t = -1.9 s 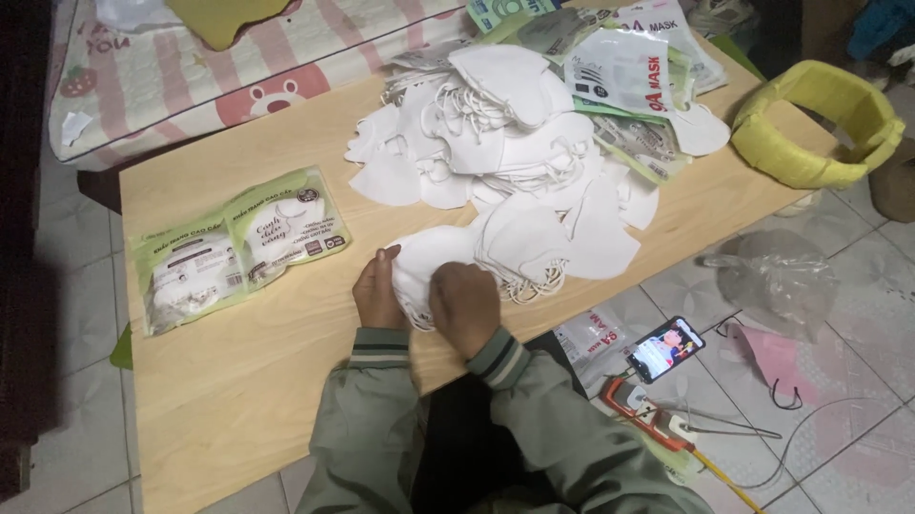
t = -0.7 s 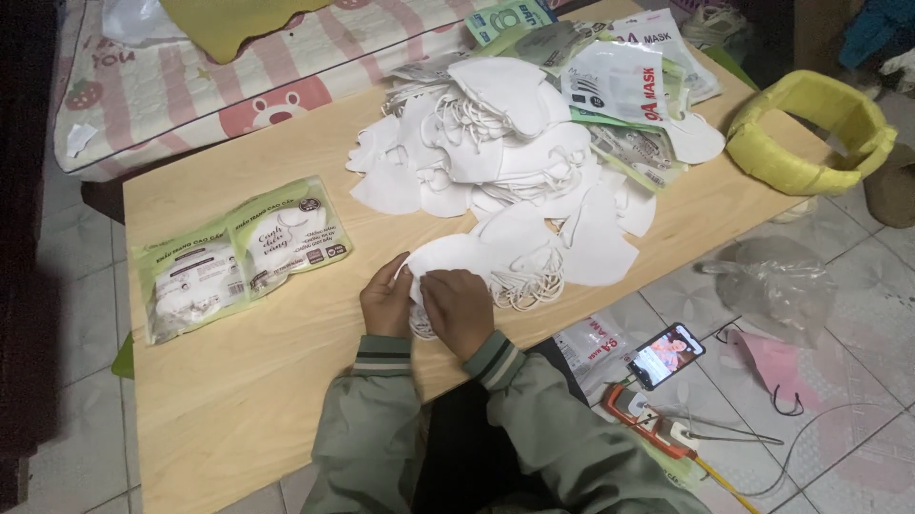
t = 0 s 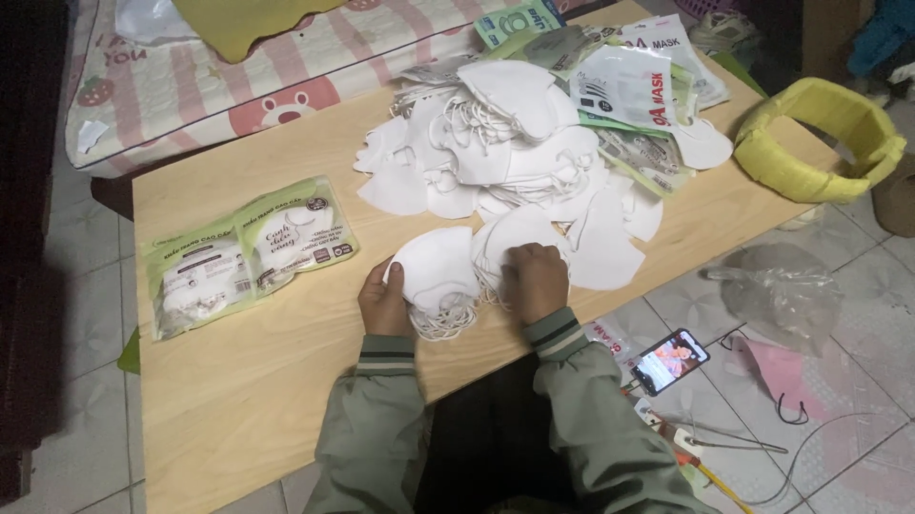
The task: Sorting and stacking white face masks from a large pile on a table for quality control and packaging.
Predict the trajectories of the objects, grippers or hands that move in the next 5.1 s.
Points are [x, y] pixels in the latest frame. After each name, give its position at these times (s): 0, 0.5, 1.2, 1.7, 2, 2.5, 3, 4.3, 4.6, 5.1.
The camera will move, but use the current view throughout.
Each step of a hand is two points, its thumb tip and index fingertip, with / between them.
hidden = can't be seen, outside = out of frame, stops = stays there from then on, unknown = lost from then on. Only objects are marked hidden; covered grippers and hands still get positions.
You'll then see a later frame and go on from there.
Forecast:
stack of white face masks: [437, 278] [432, 283] [445, 280] [444, 281] [445, 282] [437, 283] [395, 278] [433, 286] [426, 292] [430, 283]
white folded face mask: [516, 238] [479, 250] [444, 265] [444, 265] [444, 265] hidden hidden hidden hidden hidden
white folded face mask: hidden hidden [521, 240] [525, 240] [513, 241] [442, 262] hidden hidden hidden hidden
white folded face mask: hidden hidden hidden hidden hidden hidden [514, 252] [517, 232] [431, 275] [429, 269]
left hand: [394, 269]/[393, 257] [406, 270]/[392, 250] [412, 272]/[407, 255] [410, 273]/[407, 259] [409, 273]/[407, 261] [402, 273]/[401, 267] [345, 272]/[353, 266] [393, 281]/[395, 267] [384, 270]/[398, 269] [396, 278]/[390, 264]
right hand: [508, 269]/[508, 256] [469, 271]/[470, 268] [510, 277]/[513, 263] [518, 278]/[513, 269] [506, 267]/[505, 257] [445, 284]/[440, 270] [437, 301]/[464, 258] [520, 247]/[519, 245] [431, 305]/[428, 293] [515, 279]/[516, 265]

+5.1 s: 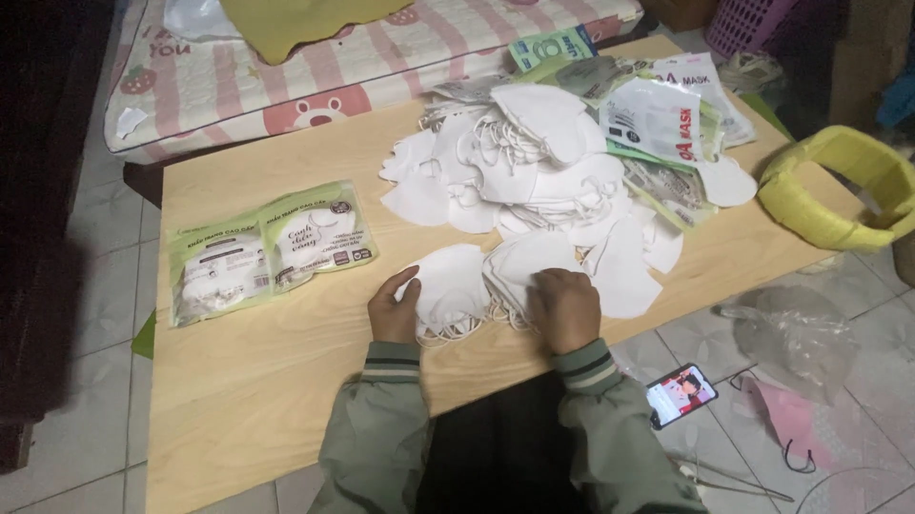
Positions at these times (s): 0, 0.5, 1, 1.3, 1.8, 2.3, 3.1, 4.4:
white folded face mask: [532, 260] [458, 279] [453, 279] [453, 279] hidden hidden hidden hidden
white folded face mask: hidden [539, 264] [536, 260] [539, 260] [461, 273] [462, 278] [459, 289] hidden
right hand: [534, 293]/[536, 278] [461, 303]/[462, 289] [516, 295]/[519, 282] [529, 289]/[531, 282] [449, 310]/[449, 305] [496, 287]/[526, 255] [485, 282]/[492, 269] [481, 305]/[478, 295]

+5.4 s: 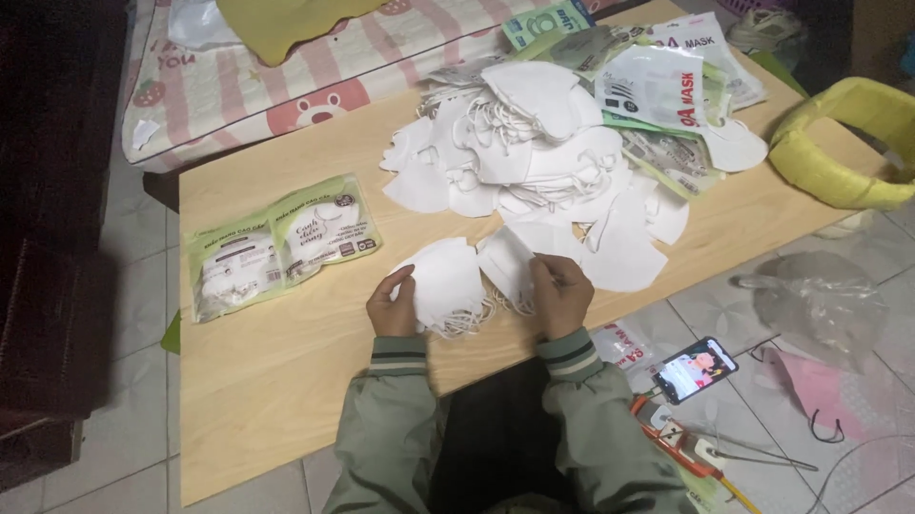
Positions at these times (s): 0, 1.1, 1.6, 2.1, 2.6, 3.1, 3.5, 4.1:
white folded face mask: [508, 260] [445, 272] hidden hidden hidden hidden hidden hidden
white folded face mask: hidden [533, 249] [446, 268] [435, 273] hidden hidden hidden hidden
white folded face mask: hidden hidden [528, 254] [527, 253] [449, 276] stops
left hand: [407, 278]/[406, 266] [411, 279]/[407, 268] [406, 274]/[410, 272] [403, 275]/[387, 262] [410, 271]/[410, 268] [410, 277]/[400, 261] [413, 277]/[410, 265] [414, 279]/[412, 269]
right hand: [540, 264]/[538, 260] [523, 281]/[525, 270] [437, 308]/[434, 294] [499, 303]/[498, 282] [459, 295]/[452, 278] [508, 287]/[510, 269] [539, 280]/[536, 272] [542, 278]/[544, 269]

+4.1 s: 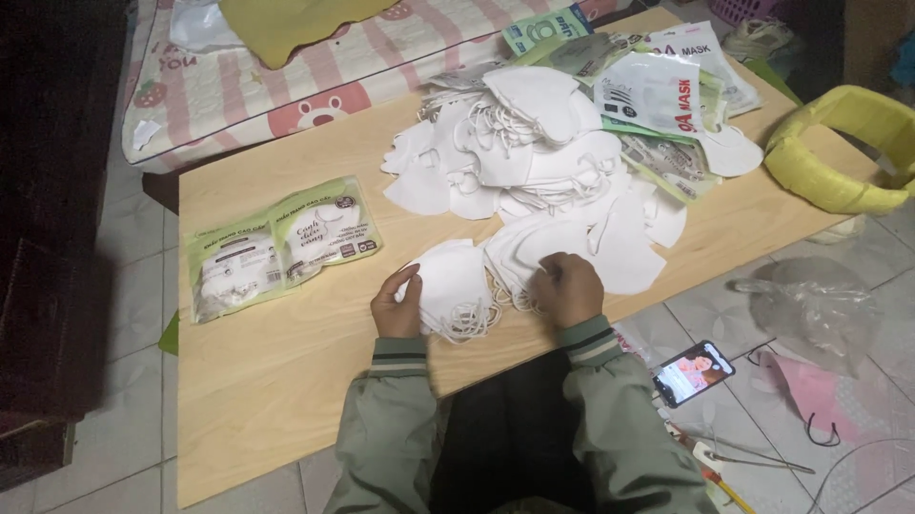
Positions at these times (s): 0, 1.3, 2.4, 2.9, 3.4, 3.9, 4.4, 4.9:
white folded face mask: [548, 244] [449, 265] hidden hidden hidden hidden hidden hidden
white folded face mask: hidden [525, 235] [452, 268] [452, 268] hidden hidden hidden hidden
white folded face mask: hidden hidden [533, 244] [539, 248] [450, 267] [451, 269] [451, 269] hidden
white folded face mask: hidden hidden hidden hidden [531, 247] [531, 244] [524, 238] [441, 265]
right hand: [543, 276]/[545, 267] [544, 233]/[549, 229] [531, 283]/[537, 264] [538, 274]/[538, 265] [453, 303]/[453, 297] [519, 291]/[524, 266] [518, 260]/[512, 246] [478, 284]/[475, 271]

